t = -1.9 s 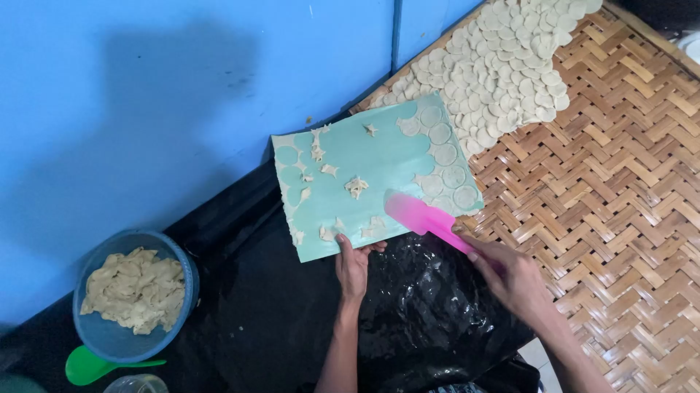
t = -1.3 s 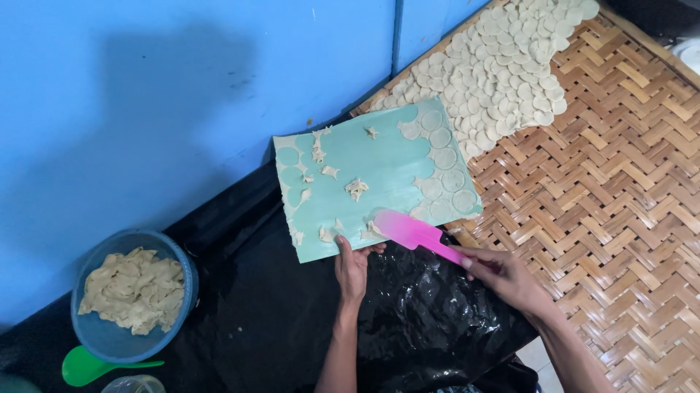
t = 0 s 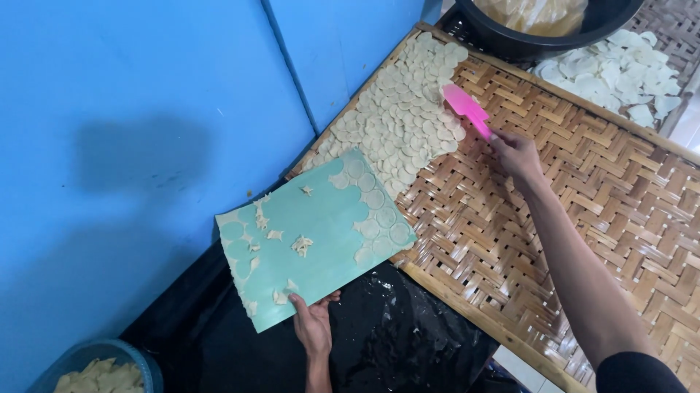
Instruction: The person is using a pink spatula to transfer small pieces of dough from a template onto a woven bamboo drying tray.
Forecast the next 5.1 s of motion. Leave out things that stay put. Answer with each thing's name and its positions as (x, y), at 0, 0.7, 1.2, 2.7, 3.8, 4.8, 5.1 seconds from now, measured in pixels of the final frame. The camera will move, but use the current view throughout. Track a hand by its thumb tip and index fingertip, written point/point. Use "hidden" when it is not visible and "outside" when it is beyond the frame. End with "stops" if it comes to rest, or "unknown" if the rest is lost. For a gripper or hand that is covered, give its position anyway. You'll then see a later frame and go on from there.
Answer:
pink spatula: (469, 110) (428, 199) (412, 255) (408, 261) (470, 121) (431, 234) (430, 238)
small dough round: hidden (372, 256) (372, 256) (368, 257) (445, 105) hidden hidden
left hand: (289, 294)/(316, 277) (317, 294)/(338, 290) (319, 295)/(338, 289) (317, 296)/(336, 289) (316, 290)/(336, 284) (323, 292)/(339, 286) (323, 292)/(339, 287)
right hand: (493, 139)/(489, 129) (473, 235)/(464, 220) (457, 291)/(447, 270) (454, 290)/(442, 272) (488, 154)/(488, 142) (473, 269)/(466, 247) (471, 274)/(464, 255)

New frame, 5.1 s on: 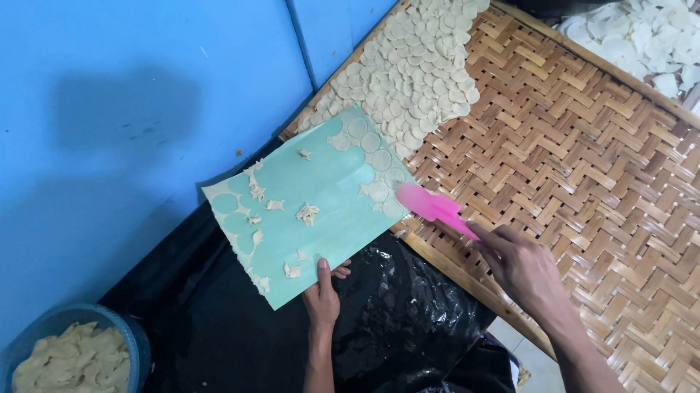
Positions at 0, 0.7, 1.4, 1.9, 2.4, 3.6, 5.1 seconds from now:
pink spatula: (437, 209) (440, 213) (434, 215) (440, 197) (356, 183) (436, 210) (462, 177)
small dough round: (393, 207) (393, 207) (391, 205) (390, 209) (390, 209) (390, 209) (427, 156)
right hand: (479, 247)/(473, 227) (479, 246)/(472, 224) (481, 244)/(471, 229) (467, 247)/(475, 222) (390, 219)/(400, 213) (473, 249)/(478, 237) (496, 225)/(487, 224)

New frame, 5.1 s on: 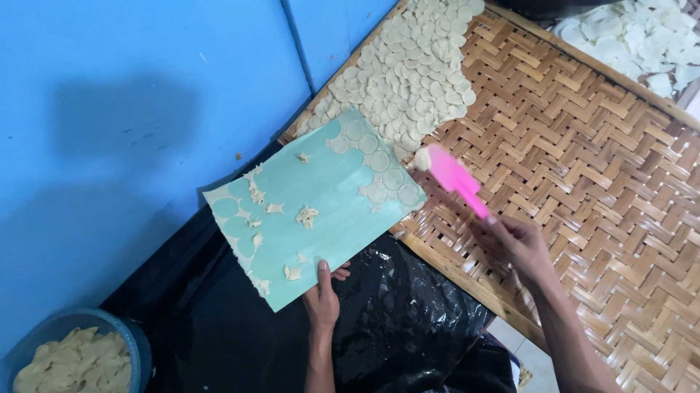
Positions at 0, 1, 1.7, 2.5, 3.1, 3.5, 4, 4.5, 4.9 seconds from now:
pink spatula: (457, 180) (520, 85) (447, 186) (467, 205) (463, 203) (458, 202) (454, 206) (468, 192) (377, 160)
left hand: (322, 262)/(339, 257) (327, 261)/(337, 256) (340, 255)/(358, 252) (346, 261)/(361, 260) stops
right hand: (491, 227)/(482, 226) (535, 131)/(542, 119) (480, 231)/(481, 215) (503, 250)/(502, 232) (498, 247)/(497, 229) (491, 242)/(490, 224) (492, 245)/(486, 233) (493, 235)/(488, 224) (420, 184)/(412, 176)

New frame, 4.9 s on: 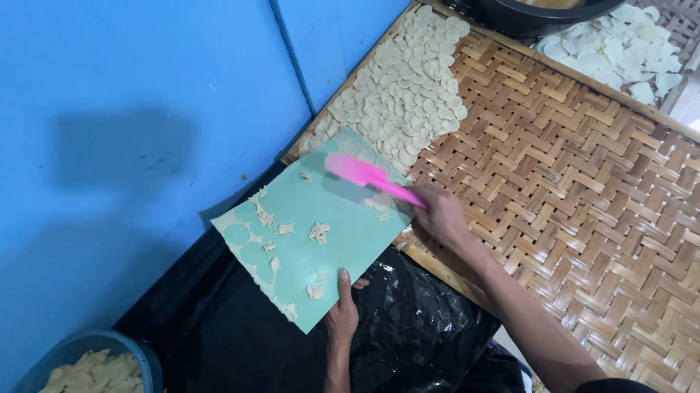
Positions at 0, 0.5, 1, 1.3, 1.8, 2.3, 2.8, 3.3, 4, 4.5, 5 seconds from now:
pink spatula: (369, 177) (364, 185) (411, 162) (445, 121) (447, 66) (461, 60) (418, 200) (424, 206) (420, 206) (416, 210) (415, 216)
right hand: (411, 197)/(403, 190) (409, 200)/(406, 193) (427, 183)/(425, 182) (460, 146)/(463, 142) (462, 91)/(468, 89) (470, 85)/(473, 76) (458, 231)/(453, 218) (460, 239)/(457, 223) (455, 233)/(450, 218) (456, 234)/(449, 219) (463, 243)/(450, 232)

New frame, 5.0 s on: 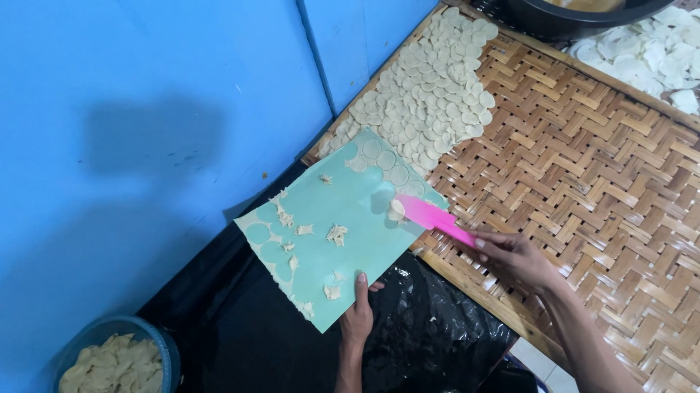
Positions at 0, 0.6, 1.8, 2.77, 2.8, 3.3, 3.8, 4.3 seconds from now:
pink spatula: (435, 221) (417, 261) (495, 151) (522, 95) (520, 96) (456, 200) (451, 200) (450, 203)
small dough round: (397, 207) (379, 268) (465, 128) hidden hidden hidden hidden hidden
left hand: (362, 274)/(376, 278) (364, 279)/(369, 275) stops
right hand: (484, 251)/(471, 239) (474, 275)/(458, 262) (520, 195)/(517, 182) (537, 147)/(540, 123) (537, 148)/(541, 125) (491, 243)/(487, 224) stops

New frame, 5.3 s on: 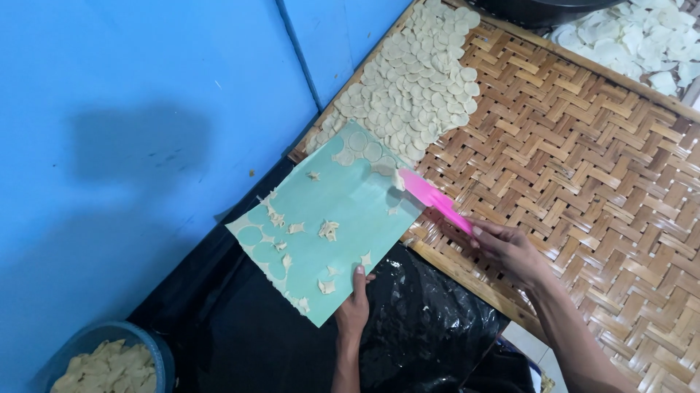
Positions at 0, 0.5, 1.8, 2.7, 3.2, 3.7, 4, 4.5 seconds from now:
pink spatula: (433, 199) (427, 207) (450, 127) (406, 176) (391, 205) (437, 199) (428, 182) (431, 176)
small dough round: (399, 180) (390, 199) hidden hidden hidden hidden hidden hidden
right hand: (481, 236)/(469, 222) (479, 239)/(467, 226) (491, 163)/(484, 149) (440, 213)/(433, 192) (439, 243)/(429, 225) (474, 245)/(467, 223) (458, 225)/(455, 202) (459, 222)/(457, 201)

